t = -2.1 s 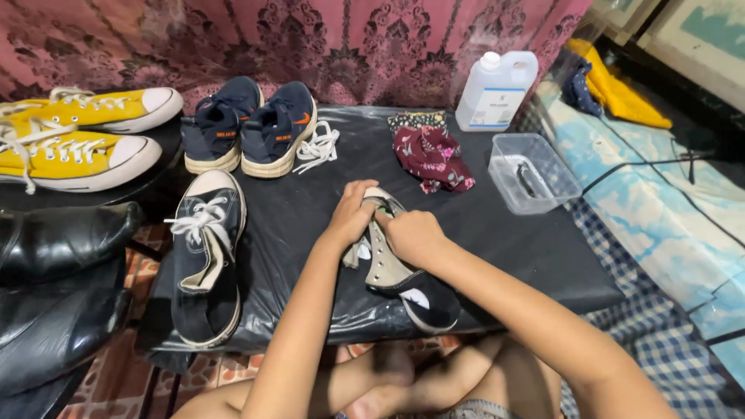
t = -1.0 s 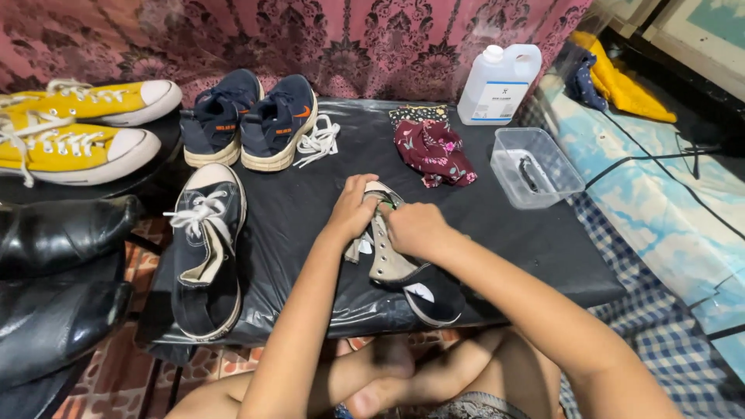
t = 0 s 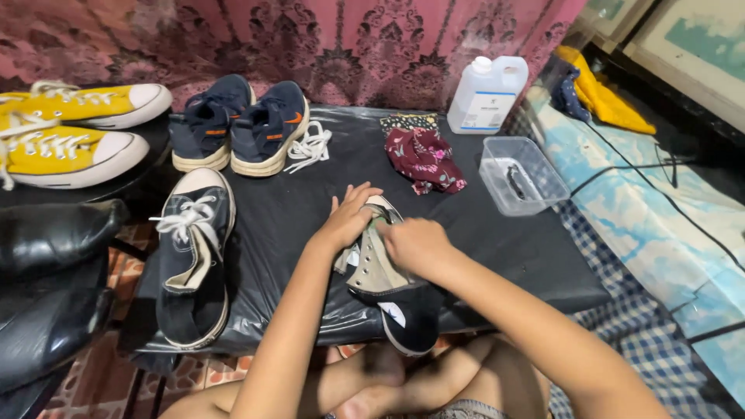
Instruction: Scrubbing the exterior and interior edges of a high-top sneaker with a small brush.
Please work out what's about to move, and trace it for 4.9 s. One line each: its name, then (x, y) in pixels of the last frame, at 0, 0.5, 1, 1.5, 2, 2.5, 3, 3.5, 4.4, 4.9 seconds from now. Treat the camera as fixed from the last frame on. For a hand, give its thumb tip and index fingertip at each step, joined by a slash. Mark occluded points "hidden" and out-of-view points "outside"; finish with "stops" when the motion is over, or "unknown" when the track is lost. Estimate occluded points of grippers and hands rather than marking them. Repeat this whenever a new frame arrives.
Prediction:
unlaced black high-top sneaker: (392, 276) (392, 271) (392, 268) (399, 256) (401, 253) (402, 250) (396, 254) (397, 256) (394, 262) (402, 261)
small green brush with white bristles: (382, 228) (383, 248) (381, 238) (396, 240) (393, 233) (404, 240) (377, 228) (374, 210) (381, 221) (374, 212)
left hand: (366, 215)/(381, 192) (363, 213)/(373, 190) (361, 210)/(367, 187) (360, 208)/(356, 185) (360, 207)/(355, 183) (358, 204)/(353, 180) (355, 202)/(351, 177) (358, 204)/(359, 179) (357, 207)/(362, 186) (360, 207)/(362, 187)
right hand: (388, 241)/(388, 239) (400, 260)/(408, 260) (391, 266)/(396, 262) (417, 258)/(419, 254) (414, 249)/(416, 247) (432, 255)/(424, 250) (402, 238)/(393, 239) (379, 229)/(372, 223) (401, 237)/(406, 237) (385, 234)/(385, 229)

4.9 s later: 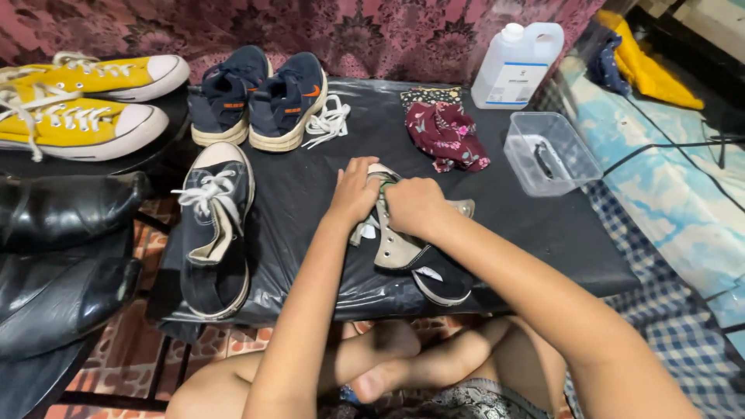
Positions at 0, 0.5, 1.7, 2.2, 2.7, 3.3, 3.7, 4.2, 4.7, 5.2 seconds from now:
small green brush with white bristles: (389, 186) (410, 217) (413, 228) (378, 187) (411, 217) (381, 191) (382, 191) (402, 206) (410, 218) (394, 196)
left hand: (375, 181)/(377, 161) (375, 183)/(375, 162) (363, 181)/(361, 157) (363, 181)/(362, 158) (362, 181)/(361, 159) (364, 181)/(361, 156) (367, 181)/(363, 157) (370, 184)/(369, 160) stops
right hand: (399, 209)/(400, 205) (435, 231)/(437, 228) (440, 231)/(437, 233) (381, 207)/(378, 203) (454, 239)/(424, 205) (408, 216)/(395, 203) (398, 216)/(390, 204) (432, 229)/(428, 221) (440, 244)/(436, 234) (429, 219)/(422, 204)

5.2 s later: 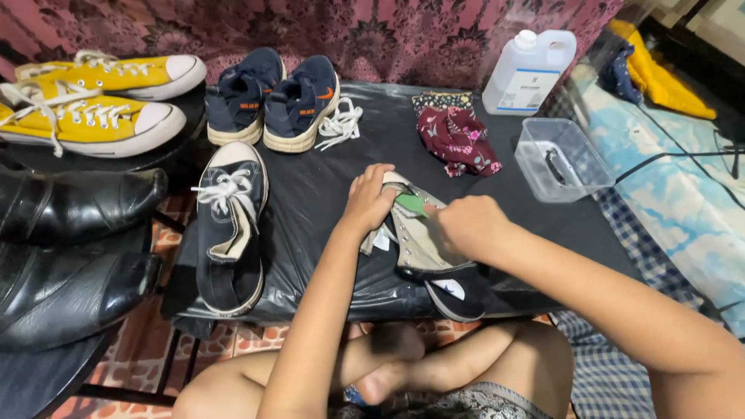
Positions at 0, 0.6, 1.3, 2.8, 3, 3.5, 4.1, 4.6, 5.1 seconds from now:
small green brush with white bristles: (414, 205) (405, 201) (404, 199) (423, 231) (402, 202) (400, 208) (400, 205) (412, 215) (430, 234)
right hand: (450, 229)/(442, 213) (410, 227)/(412, 212) (412, 222)/(410, 208) (457, 247)/(453, 245) (422, 216)/(408, 204) (421, 237)/(415, 232) (460, 249)/(456, 242) (435, 239)/(434, 233) (465, 253)/(460, 249)

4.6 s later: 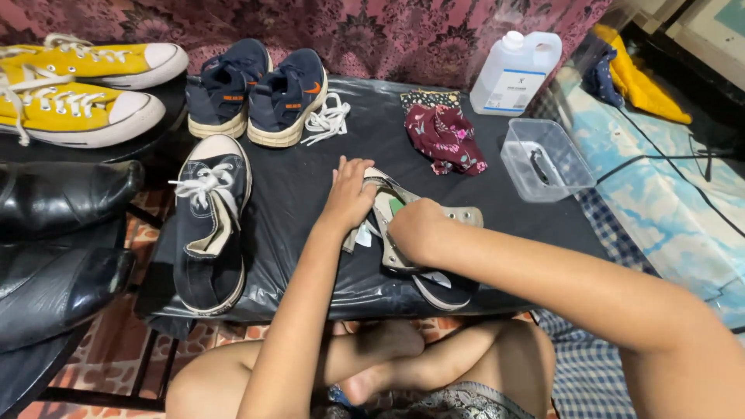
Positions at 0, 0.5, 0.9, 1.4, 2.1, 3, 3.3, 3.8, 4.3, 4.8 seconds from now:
unlaced black high-top sneaker: (417, 241) (415, 242) (412, 244) (416, 241) (417, 238) (425, 223) (391, 216) (389, 219) (403, 250) (417, 234)
small green brush with white bristles: (397, 208) (415, 227) (396, 204) (391, 198) (416, 232) (443, 202) (445, 218) (446, 232) (444, 215) (436, 193)
left hand: (371, 187)/(373, 163) (371, 189)/(374, 164) (372, 187)/(374, 167) (374, 188)/(375, 165) (373, 186)/(372, 163) (371, 180)/(359, 159) (355, 213)/(313, 199) (372, 242)/(314, 206) (411, 324)/(360, 252) (434, 240)/(381, 211)
right hand: (420, 232)/(419, 226) (449, 246)/(445, 242) (430, 217)/(426, 216) (408, 221)/(409, 215) (449, 248)/(446, 243) (468, 210)/(495, 223) (458, 247)/(446, 269) (464, 256)/(438, 246) (454, 246)/(443, 226) (448, 222)/(439, 195)

